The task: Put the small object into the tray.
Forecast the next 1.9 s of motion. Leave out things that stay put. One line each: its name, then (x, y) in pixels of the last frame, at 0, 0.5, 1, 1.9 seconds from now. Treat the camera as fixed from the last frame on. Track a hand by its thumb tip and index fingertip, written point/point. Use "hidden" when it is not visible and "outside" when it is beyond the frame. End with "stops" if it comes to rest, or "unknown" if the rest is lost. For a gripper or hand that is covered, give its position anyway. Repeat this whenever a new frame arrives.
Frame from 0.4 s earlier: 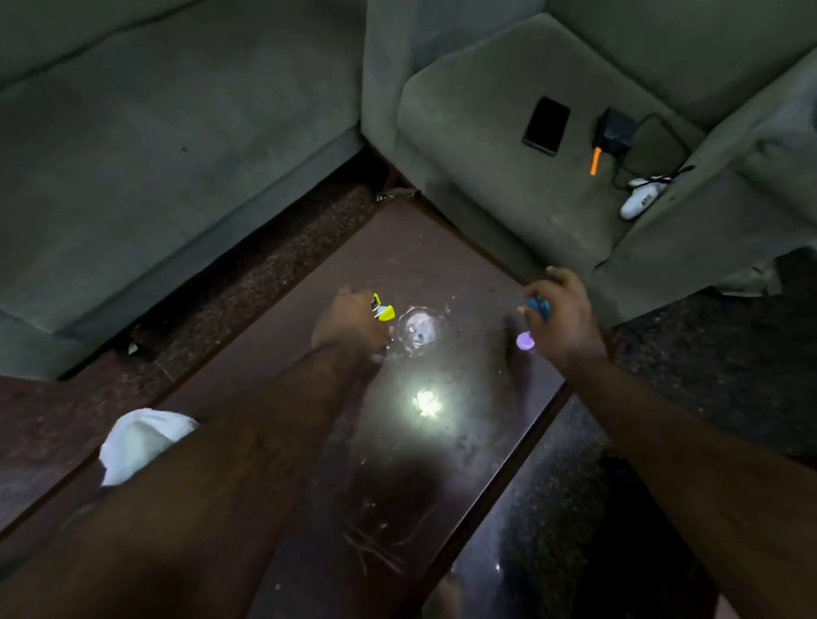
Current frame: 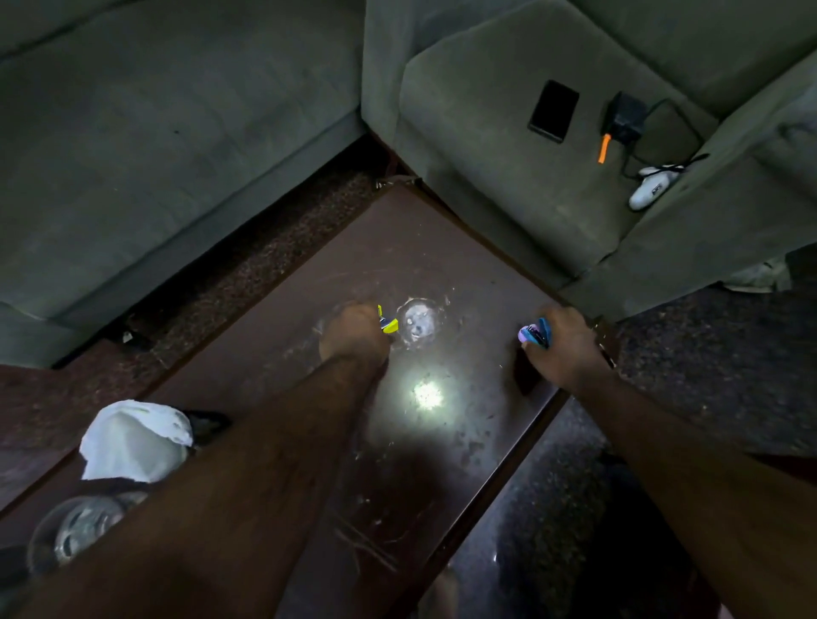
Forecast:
yellow binder clips: (388, 324) (299, 319) outside outside
small blue and black clip: (540, 332) (465, 336) outside outside
small round purple object: (523, 336) (228, 428) outside hidden
left hand: (381, 338)/(375, 323) (293, 332)/(288, 321) outside outside
right hand: (529, 345)/(539, 323) (456, 349)/(468, 353) outside outside

